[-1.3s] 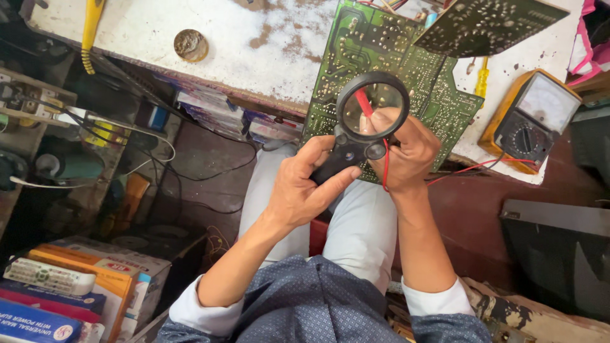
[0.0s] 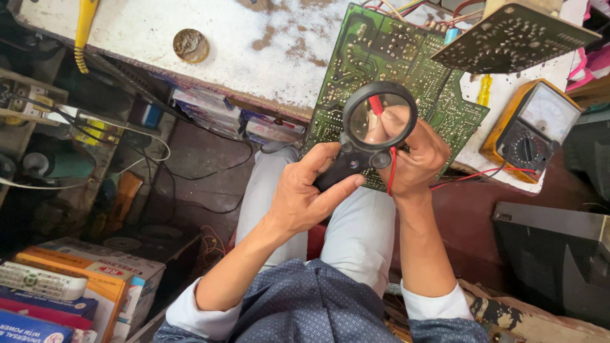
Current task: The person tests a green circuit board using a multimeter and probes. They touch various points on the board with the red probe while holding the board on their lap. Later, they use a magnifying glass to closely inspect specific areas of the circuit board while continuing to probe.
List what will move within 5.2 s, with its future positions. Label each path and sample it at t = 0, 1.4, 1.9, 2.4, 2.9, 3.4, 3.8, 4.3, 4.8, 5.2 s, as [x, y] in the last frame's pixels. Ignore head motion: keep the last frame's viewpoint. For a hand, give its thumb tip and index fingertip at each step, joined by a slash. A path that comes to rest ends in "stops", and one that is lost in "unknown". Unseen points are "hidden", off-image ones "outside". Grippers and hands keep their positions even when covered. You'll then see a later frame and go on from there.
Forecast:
black magnifying glass: [366, 138] [365, 133] [340, 138] [347, 140] [393, 166] [391, 174] [389, 171] [387, 174] stops
red multimeter probe: [382, 118] [378, 113] [372, 140] [380, 136] [428, 165] [403, 160] stops
left hand: [358, 181]/[342, 151] [359, 176]/[340, 148] [343, 181]/[331, 155] [346, 182]/[335, 155] [382, 204]/[368, 176] [381, 211]/[366, 185] [381, 210]/[366, 183] [380, 212]/[364, 186] stops
right hand: [374, 122]/[387, 115] [368, 116]/[381, 108] [368, 137]/[374, 117] [378, 135]/[383, 117] [415, 154]/[433, 149] [397, 163]/[409, 162] [395, 156]/[408, 157] stops

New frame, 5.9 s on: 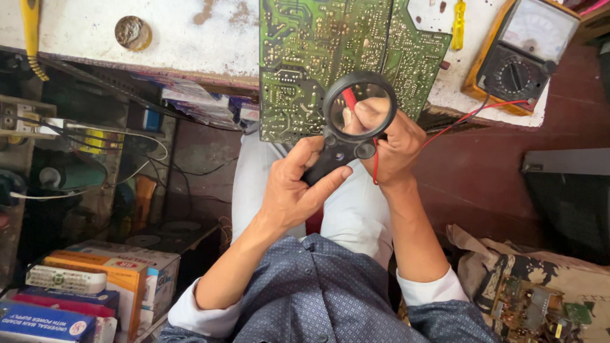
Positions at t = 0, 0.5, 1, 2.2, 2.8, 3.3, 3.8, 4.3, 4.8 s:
black magnifying glass: [348, 129] [347, 125] [341, 122] [338, 115] [338, 112] [338, 111] [337, 110] [335, 110] [329, 105]
red multimeter probe: [358, 112] [363, 105] [360, 101] [351, 95] [349, 91] [348, 90] [347, 89] [347, 89] [343, 83]
left hand: [346, 170]/[326, 145] [345, 167]/[326, 141] [339, 166]/[321, 139] [336, 159]/[316, 134] [337, 157]/[316, 130] [335, 156]/[316, 128] [335, 155]/[315, 127] [334, 154]/[315, 129] [329, 151]/[310, 124]
right hand: [350, 113]/[360, 107] [353, 101]/[364, 91] [350, 99]/[360, 89] [340, 93]/[349, 81] [339, 91]/[350, 82] [338, 89]/[345, 76] [336, 85]/[343, 73] [337, 85]/[345, 71] [332, 78]/[340, 67]

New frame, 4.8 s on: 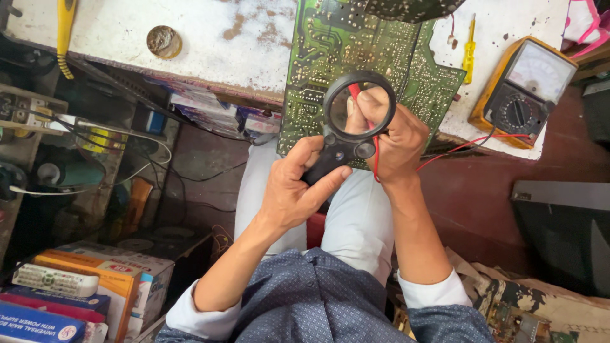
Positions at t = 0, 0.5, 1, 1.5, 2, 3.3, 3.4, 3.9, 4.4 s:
black magnifying glass: [348, 128] [343, 125] [339, 118] [339, 117] [333, 120] [329, 121] [329, 122] [346, 130] [346, 130]
red multimeter probe: [363, 109] [357, 105] [350, 99] [358, 96] [364, 105] [409, 137] [406, 138] [406, 145] [369, 108]
left hand: [345, 172]/[328, 144] [341, 167]/[324, 142] [337, 163]/[319, 136] [338, 161]/[319, 135] [334, 164]/[319, 139] [329, 163]/[310, 137] [329, 164]/[310, 138] [342, 171]/[324, 143] [342, 171]/[324, 144]
right hand: [352, 103]/[362, 94] [346, 103]/[358, 93] [338, 96]/[348, 85] [350, 94]/[360, 90] [361, 119]/[369, 112] [408, 125]/[412, 99] [409, 135]/[421, 100] [384, 123]/[396, 132] [360, 106]/[368, 98]

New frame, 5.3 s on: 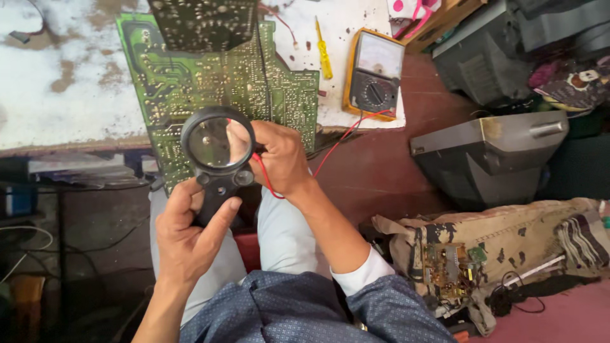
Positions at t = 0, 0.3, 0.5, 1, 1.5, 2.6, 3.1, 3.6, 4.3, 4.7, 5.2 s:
black magnifying glass: [218, 162] [229, 159] [238, 157] [239, 156] [237, 158] [234, 163] [227, 166] [239, 163] [239, 162] [230, 168] [222, 169]
red multimeter probe: [245, 143] [248, 142] [246, 136] [246, 133] [246, 134] [255, 141] [255, 148] [257, 137] [251, 137] [254, 145] [252, 149]
left hand: [234, 203]/[213, 183] [244, 200]/[223, 179] [247, 197]/[225, 177] [249, 197]/[224, 176] [248, 197]/[224, 177] [246, 201]/[226, 182] [241, 206]/[218, 189] [249, 201]/[226, 183] [248, 201]/[225, 182] [246, 205]/[226, 182] [238, 206]/[219, 187]
right hand: [231, 138]/[230, 124] [240, 137]/[234, 121] [234, 139]/[237, 124] [239, 136]/[248, 131] [235, 137]/[241, 129] [242, 136]/[248, 130] [242, 136]/[244, 128] [245, 137]/[249, 123] [240, 143]/[249, 132] [244, 145]/[246, 135] [234, 156]/[243, 138]

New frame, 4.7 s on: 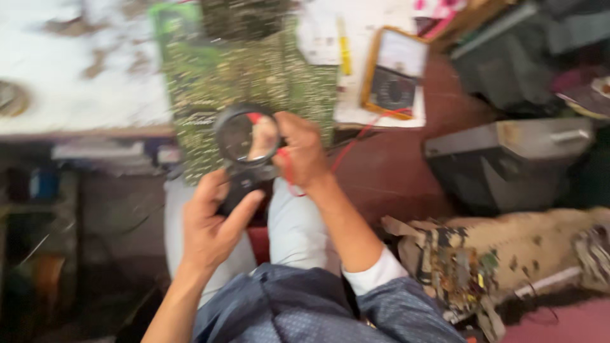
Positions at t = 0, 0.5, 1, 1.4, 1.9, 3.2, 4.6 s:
black magnifying glass: [245, 159] [238, 159] [256, 153] [256, 151] [254, 150] [250, 152] [125, 163]
red multimeter probe: [270, 137] [268, 142] [267, 132] [269, 129] [269, 127] [273, 130] [265, 121]
left hand: [259, 196]/[240, 173] [251, 197]/[233, 177] [263, 192]/[246, 172] [263, 189]/[241, 171] [263, 189]/[243, 169] [261, 190]/[245, 168] [156, 191]/[146, 188]
right hand: [260, 138]/[262, 127] [250, 148]/[259, 130] [255, 133]/[261, 127] [256, 128]/[264, 121] [252, 126]/[258, 111] [261, 123]/[260, 110] [258, 119]/[267, 119]

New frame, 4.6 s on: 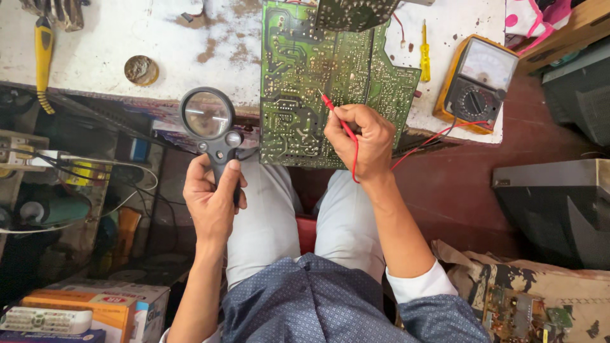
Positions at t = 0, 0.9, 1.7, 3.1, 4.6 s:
black magnifying glass: [214, 135] [213, 136] [200, 133] [188, 143] [190, 147]
red multimeter probe: [338, 116] [338, 116] [338, 115] [335, 117] [353, 99]
left hand: [233, 163]/[226, 160] [232, 163]/[225, 162] [222, 161]/[216, 160] [212, 169]/[208, 168] [212, 170]/[206, 168]
right hand: [332, 114]/[341, 114] [331, 115]/[340, 113] [333, 114]/[341, 113] [328, 116]/[334, 113] [346, 94]/[357, 91]

